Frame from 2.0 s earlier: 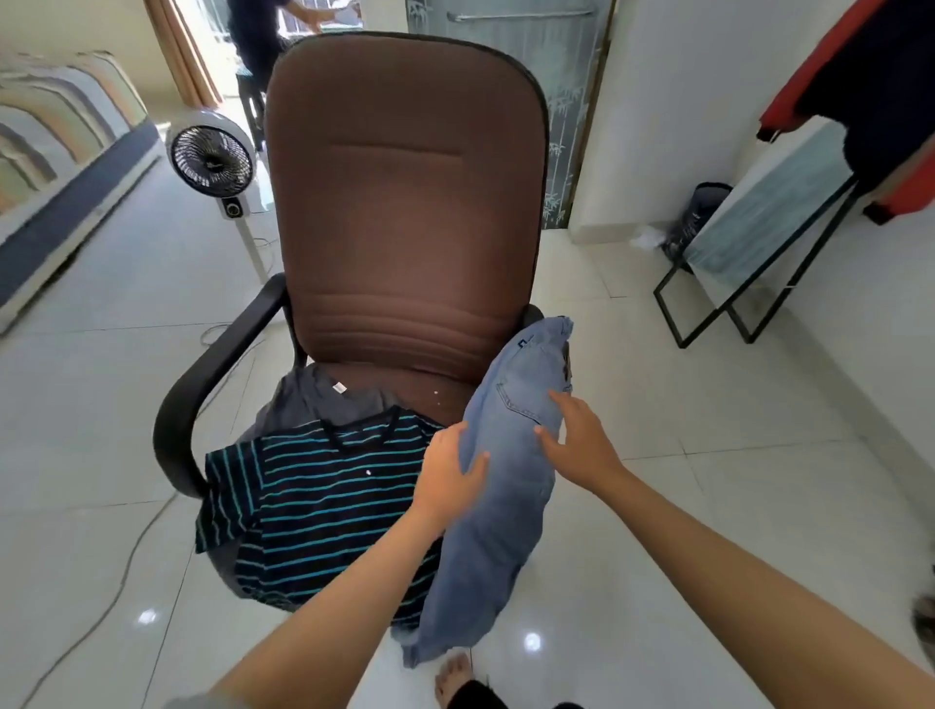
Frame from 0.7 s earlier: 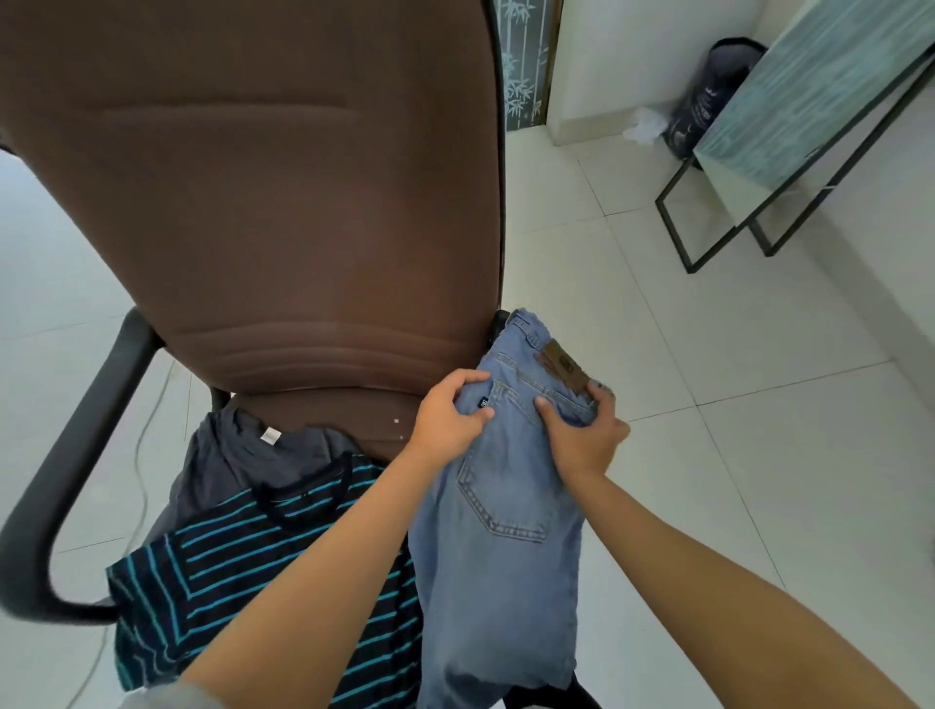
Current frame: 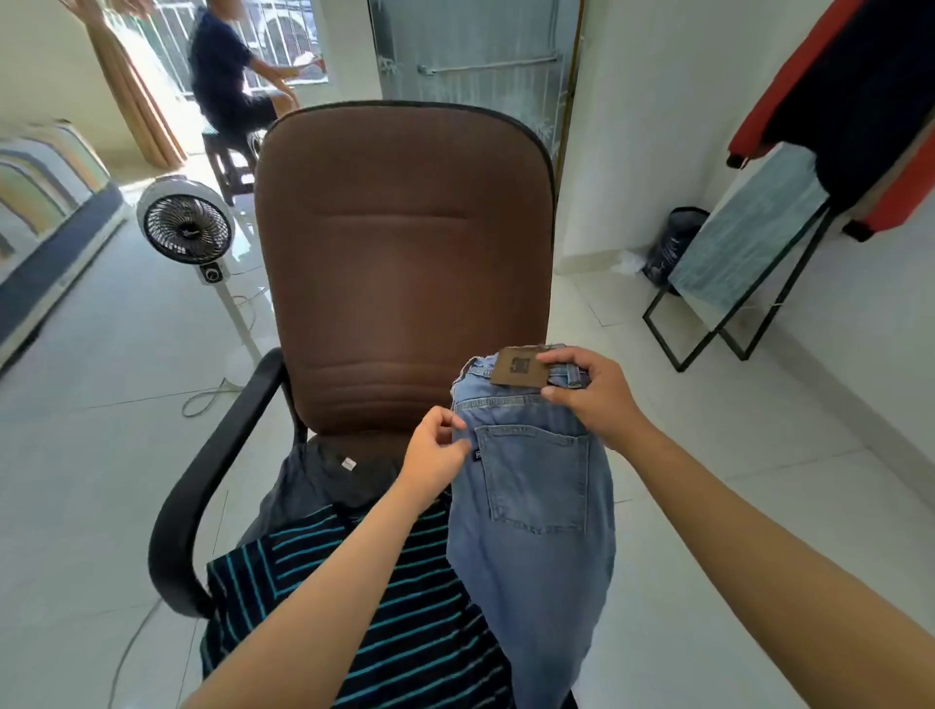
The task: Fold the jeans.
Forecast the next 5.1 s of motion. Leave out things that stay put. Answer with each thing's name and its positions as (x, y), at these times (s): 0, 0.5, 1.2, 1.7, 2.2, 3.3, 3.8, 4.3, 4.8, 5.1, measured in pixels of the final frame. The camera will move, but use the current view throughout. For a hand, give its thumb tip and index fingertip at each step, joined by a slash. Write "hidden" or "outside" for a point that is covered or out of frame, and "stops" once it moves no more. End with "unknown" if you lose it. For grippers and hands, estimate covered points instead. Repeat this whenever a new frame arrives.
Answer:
blue denim jeans: (533, 519) (496, 499) (455, 416) (444, 392) (466, 369) (429, 540) (506, 681) outside hidden hidden
left hand: (468, 443)/(465, 434) (407, 390)/(389, 343) (343, 216)/(358, 166) (346, 277)/(349, 232) (298, 348)/(299, 305) (307, 314)/(312, 277) (315, 326)/(379, 318) (448, 542)/(428, 452) (911, 544)/outside unknown
right hand: (542, 394)/(539, 362) (460, 299)/(465, 269) (427, 88)/(405, 23) (476, 16)/outside outside (351, 308)/(338, 281) (361, 446)/(352, 334) (788, 333)/outside unknown

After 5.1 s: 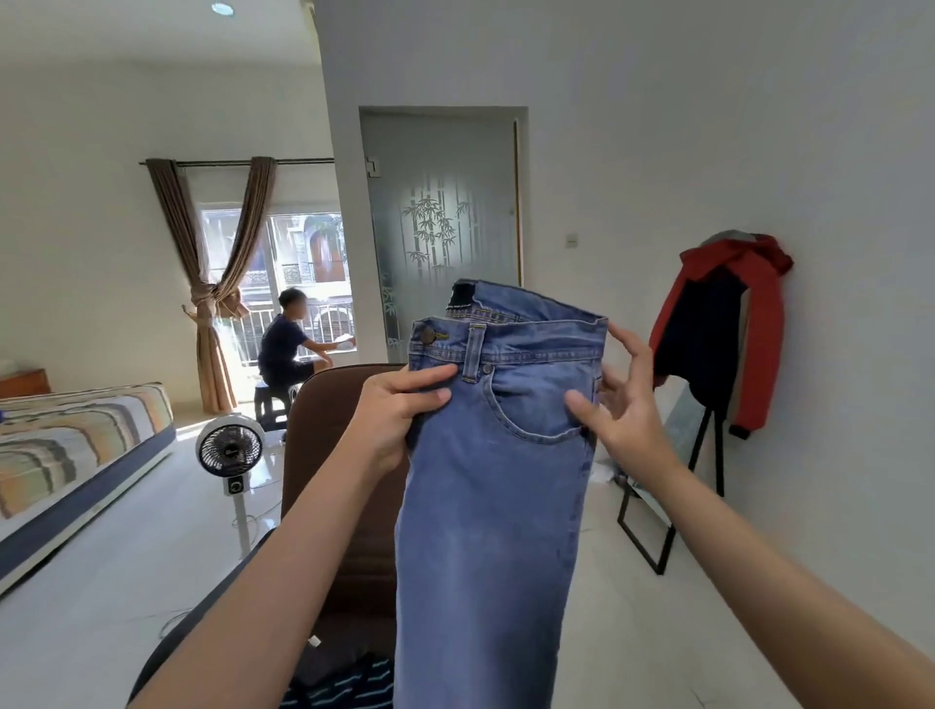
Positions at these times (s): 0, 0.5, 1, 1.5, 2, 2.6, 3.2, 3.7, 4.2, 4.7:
blue denim jeans: (492, 497) (450, 497) (490, 490) (535, 510) (527, 519) (546, 544) (497, 553) (449, 546) (441, 586) (407, 619)
left hand: (450, 400)/(455, 366) (416, 363)/(421, 329) (356, 341)/(369, 311) (438, 480)/(452, 429) (450, 461)/(471, 441) (425, 469)/(471, 471) (363, 449)/(417, 447) (351, 473)/(365, 443) (386, 433)/(383, 378) (345, 463)/(365, 408)
right hand: (564, 394)/(600, 332) (507, 482)/(523, 427) (520, 377)/(509, 336) (545, 319)/(538, 289) (570, 341)/(562, 310) (562, 361)/(551, 330) (547, 372)/(539, 341) (527, 378)/(522, 348) (540, 448)/(551, 427) (464, 579)/(465, 522)

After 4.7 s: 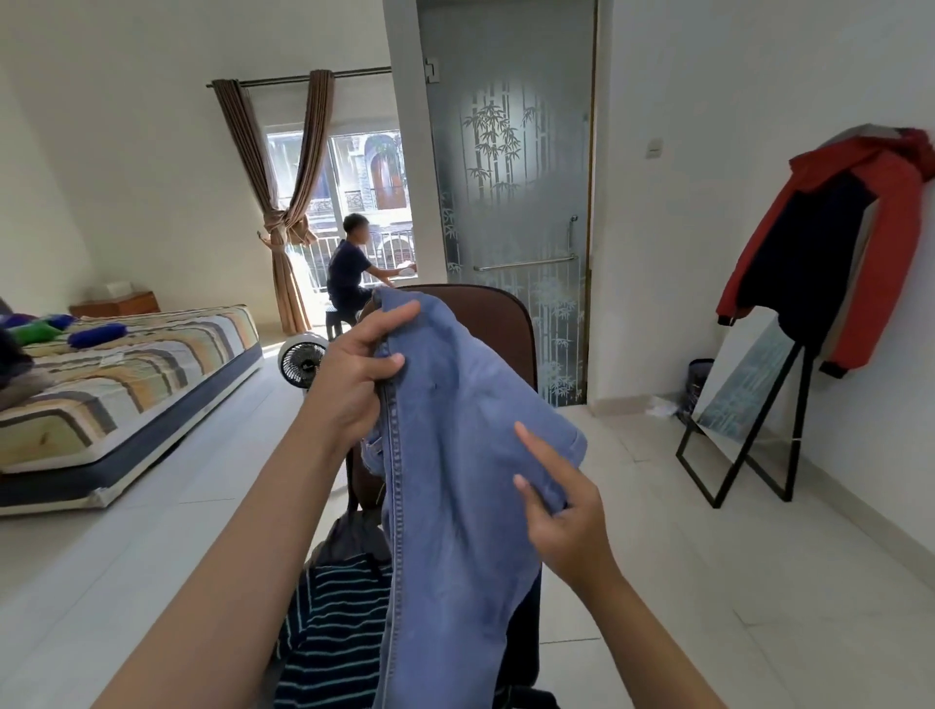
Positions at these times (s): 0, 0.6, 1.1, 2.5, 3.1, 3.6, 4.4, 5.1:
blue denim jeans: (460, 504) (536, 468) (521, 486) (475, 469) (525, 448) (480, 448) (482, 443) (493, 459)
left hand: (403, 363)/(421, 310) (405, 370)/(398, 353) (416, 387)/(415, 363) (386, 316)/(408, 301) (433, 355)/(428, 303) (487, 319)/(470, 242) (410, 314)/(412, 249) (405, 306)/(413, 284)
right hand: (515, 476)/(518, 423) (552, 351)/(548, 316) (556, 348)/(555, 315) (569, 353)/(574, 332) (572, 340)/(592, 280) (586, 396)/(588, 354) (592, 378)/(590, 322) (583, 342)/(588, 310)

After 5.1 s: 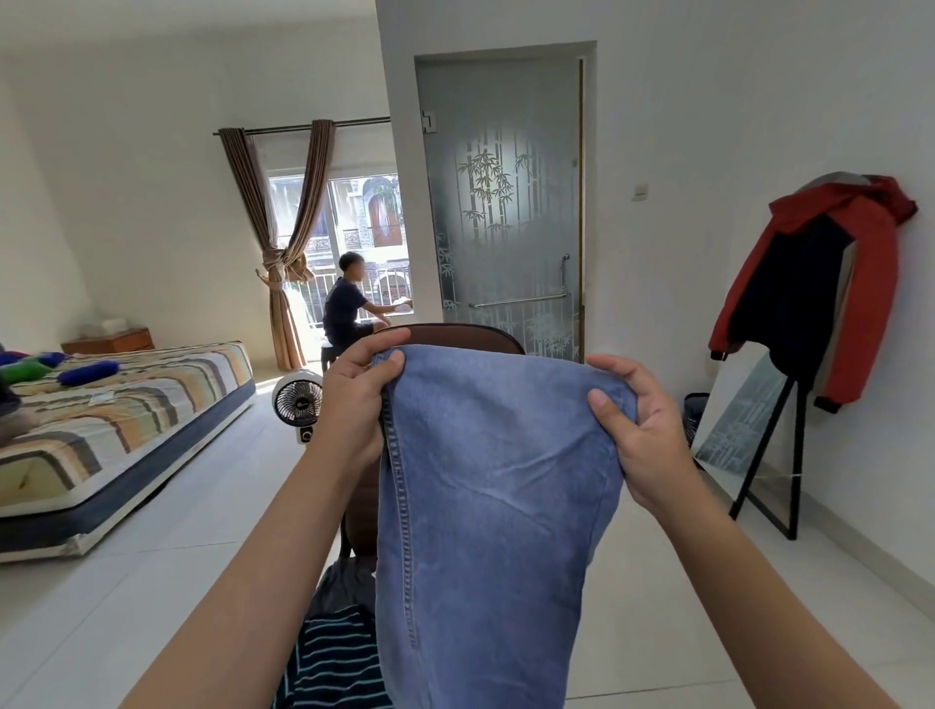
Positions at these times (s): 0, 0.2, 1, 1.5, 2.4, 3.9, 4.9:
blue denim jeans: (494, 512) (489, 499) (527, 512) (533, 504) (521, 458) (498, 471) (567, 462)
left hand: (404, 355)/(413, 334) (405, 336)/(409, 311) (411, 400)/(409, 352) (442, 352)/(450, 326) (445, 299)/(469, 293) (463, 325)/(451, 258) (490, 471)/(430, 388)
right hand: (582, 390)/(586, 360) (596, 428)/(593, 385) (559, 380)/(563, 335) (606, 364)/(604, 346) (618, 312)/(627, 295) (569, 411)/(632, 332) (582, 266)/(591, 243)

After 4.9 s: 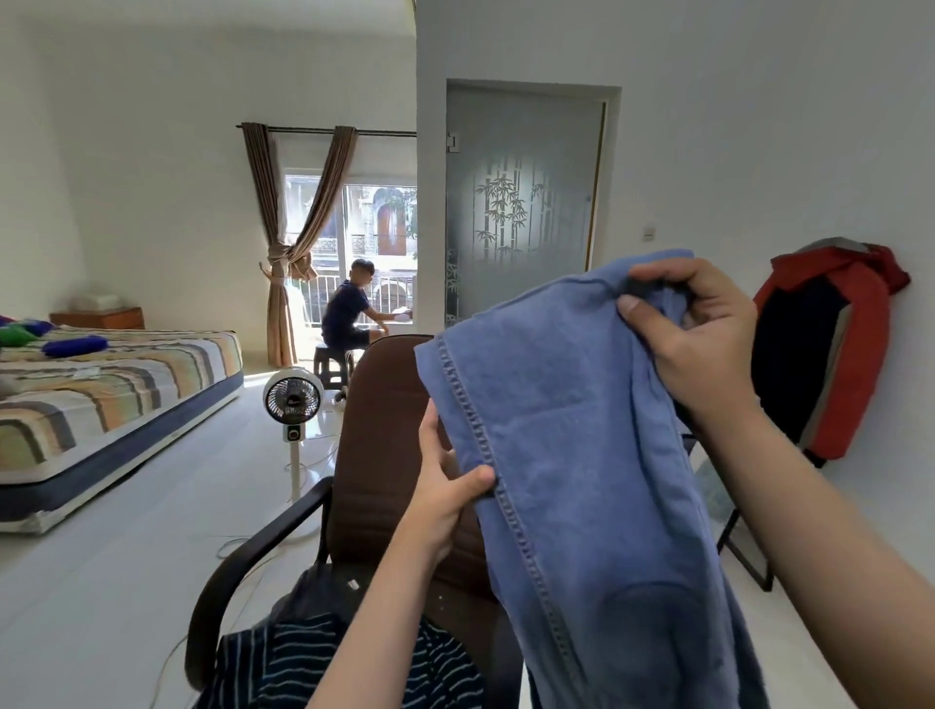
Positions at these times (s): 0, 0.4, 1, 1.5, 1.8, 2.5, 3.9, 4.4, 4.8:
blue denim jeans: (592, 482) (578, 498) (562, 489) (527, 463) (520, 469) (591, 518) (601, 511) (622, 517) (602, 509)
left hand: (517, 483)/(454, 397) (529, 457)/(523, 384) (528, 409)/(533, 349) (491, 361)/(494, 292) (480, 348)/(482, 289) (515, 438)/(523, 411) (522, 413)/(514, 329) (538, 385)/(539, 338) (553, 425)/(549, 362)
right hand: (624, 296)/(640, 275) (653, 332)/(667, 314) (630, 434)/(686, 373) (560, 504)/(606, 427) (562, 477)/(561, 450) (614, 405)/(623, 367) (642, 427)/(657, 379) (680, 411)/(697, 379) (659, 426)/(664, 395)

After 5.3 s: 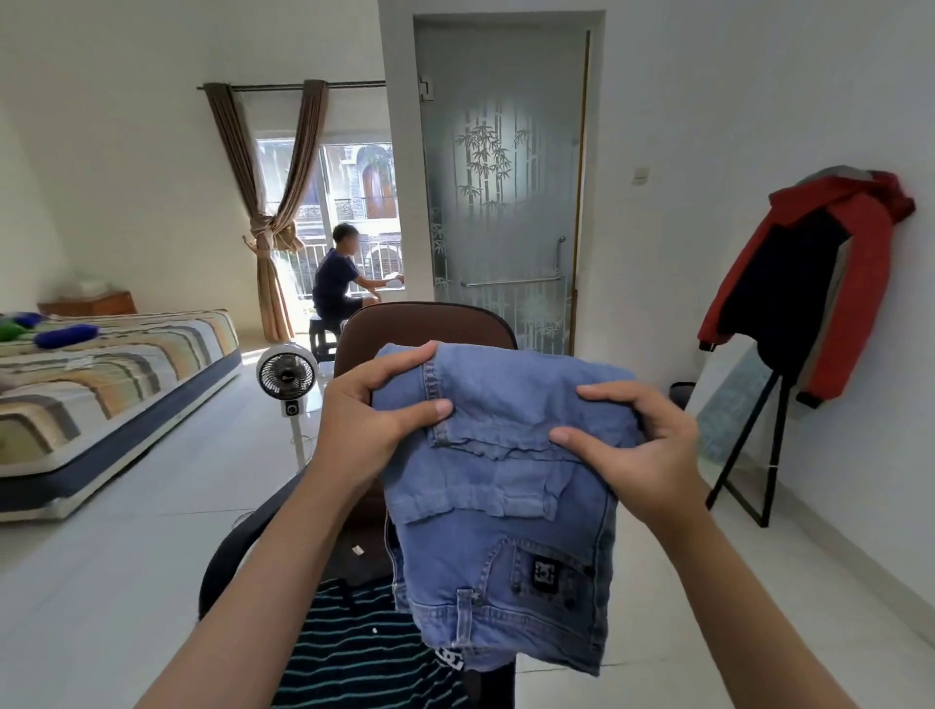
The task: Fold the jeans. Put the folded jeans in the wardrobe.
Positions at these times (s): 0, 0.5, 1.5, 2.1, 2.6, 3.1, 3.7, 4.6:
blue denim jeans: (504, 497) (270, 571) hidden hidden hidden hidden hidden hidden
left hand: (449, 408)/(436, 347) (172, 468)/(120, 400) unknown
right hand: (552, 429)/(577, 392) (321, 441)/(370, 366) unknown

